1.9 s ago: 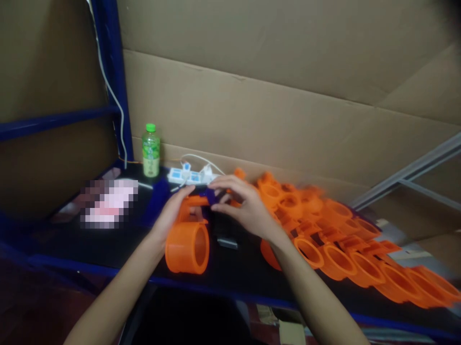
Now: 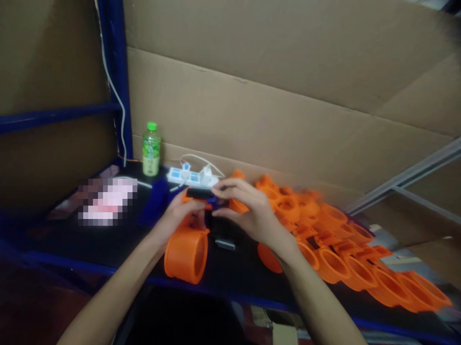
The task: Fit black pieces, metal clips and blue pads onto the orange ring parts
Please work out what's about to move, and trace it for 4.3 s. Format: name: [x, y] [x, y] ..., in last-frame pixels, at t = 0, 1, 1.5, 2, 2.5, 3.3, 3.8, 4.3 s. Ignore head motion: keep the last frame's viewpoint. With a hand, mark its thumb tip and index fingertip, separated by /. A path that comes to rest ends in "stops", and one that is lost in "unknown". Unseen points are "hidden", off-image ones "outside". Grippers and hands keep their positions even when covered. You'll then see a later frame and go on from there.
orange ring part: [187, 247] [186, 250] [205, 246] [203, 226] [180, 217] [184, 223] [191, 225] [195, 227]
small blue plastic piece: [212, 202] [206, 199] [204, 190] [198, 178] [171, 174] [181, 174] [186, 179] [188, 180]
left hand: [208, 202]/[208, 196] [208, 197]/[209, 197] [194, 188]/[207, 197] [196, 183]/[200, 176] [172, 168]/[183, 170] [181, 174]/[192, 175] [187, 177]/[197, 178] [193, 179]/[196, 173]
right hand: [216, 209]/[212, 196] [212, 205]/[208, 190] [212, 202]/[204, 178] [211, 191]/[196, 179] [208, 211]/[207, 206] [211, 215]/[208, 207] [227, 191]/[225, 175] [220, 194]/[212, 177]

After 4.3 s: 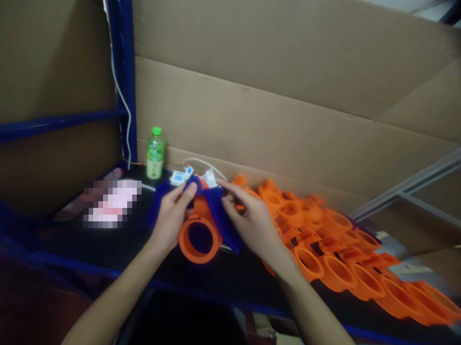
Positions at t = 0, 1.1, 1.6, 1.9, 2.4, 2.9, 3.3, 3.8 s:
orange ring part: [200, 231] [211, 227] [212, 227] [215, 228] [217, 227] [217, 227] [217, 226] [217, 222]
small blue plastic piece: [192, 185] [191, 188] [193, 191] [192, 196] [201, 220] [200, 225] [200, 224] [203, 213]
blue pad: [223, 217] [225, 209] [223, 208] [223, 209] [233, 223] [233, 226] [234, 226] [229, 220]
left hand: [198, 184]/[201, 177] [199, 189]/[186, 170] [203, 191]/[188, 173] [206, 200]/[188, 169] [220, 230]/[200, 170] [217, 238]/[203, 178] [218, 238]/[207, 184] [218, 220]/[203, 179]
right hand: [224, 199]/[216, 182] [223, 205]/[222, 193] [219, 208]/[217, 197] [226, 205]/[221, 196] [232, 201]/[231, 208] [233, 202]/[233, 210] [232, 201]/[233, 210] [230, 197]/[228, 201]

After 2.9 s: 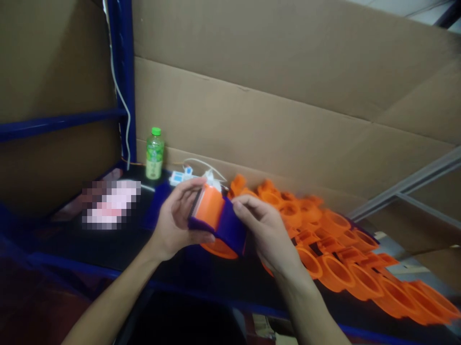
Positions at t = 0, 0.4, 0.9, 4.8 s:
small blue plastic piece: [199, 224] [199, 224] [202, 213] hidden
left hand: [215, 237]/[201, 178] [217, 238]/[205, 184] [216, 220]/[201, 179] [194, 196]/[194, 191]
right hand: [232, 201]/[232, 209] [230, 201]/[231, 210] [228, 197]/[226, 201] unknown

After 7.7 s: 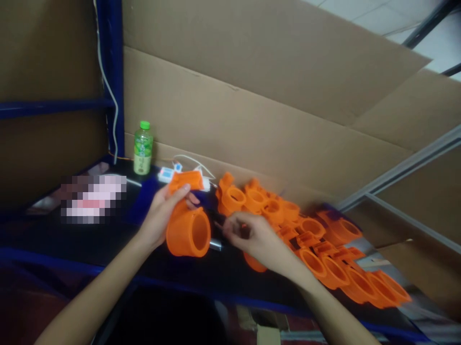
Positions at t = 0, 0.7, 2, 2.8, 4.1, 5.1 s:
orange ring part: [188, 221] [185, 222] [184, 236] [189, 252] [193, 246] [187, 225]
metal clip: [218, 225] [215, 163] [209, 177] [198, 188] [196, 186] hidden
left hand: [189, 184]/[192, 192] [190, 182]/[195, 187] [194, 194]/[197, 194] [201, 204]/[206, 197] [201, 200]/[202, 199] [187, 187]/[183, 189]
right hand: [227, 229]/[226, 232] [216, 160]/[215, 162] [222, 176]/[211, 167] [208, 194]/[206, 186] [207, 190]/[207, 188] [209, 218]/[209, 209]

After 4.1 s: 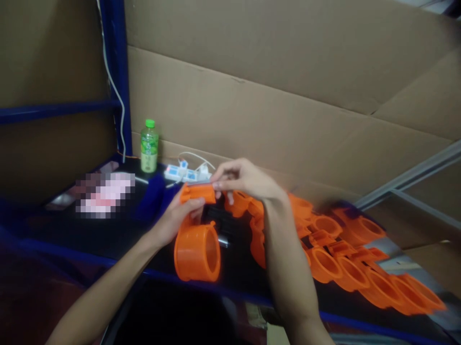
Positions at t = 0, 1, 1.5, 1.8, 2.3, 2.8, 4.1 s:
orange ring part: [197, 241] [191, 221] [192, 222] [193, 219] [200, 223] [194, 222] [189, 221]
black piece: hidden hidden [215, 198] [219, 181] [200, 179] [188, 177] [185, 176]
left hand: [205, 197]/[207, 195] [191, 184]/[188, 185] [191, 184]/[189, 184] [192, 185]/[187, 182] [199, 190]/[192, 182] [181, 174]/[187, 183] [178, 173]/[185, 184]
right hand: [211, 186]/[212, 184] [215, 215]/[215, 206] [214, 210]/[215, 204] [217, 187]/[216, 185] [199, 182]/[200, 175] [200, 172]/[191, 168] [210, 184]/[210, 182]

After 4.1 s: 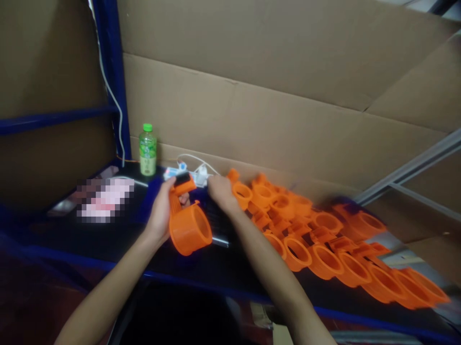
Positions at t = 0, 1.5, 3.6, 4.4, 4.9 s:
orange ring part: [189, 222] [188, 230] hidden [176, 201] [181, 202]
small blue plastic piece: hidden [197, 184] hidden [161, 165] [164, 167]
blue pad: hidden hidden hidden [195, 177] [203, 172]
right hand: [209, 185]/[209, 183] [197, 194]/[197, 176] [196, 218]/[200, 216] [207, 165]/[209, 168] [209, 154]/[210, 152]

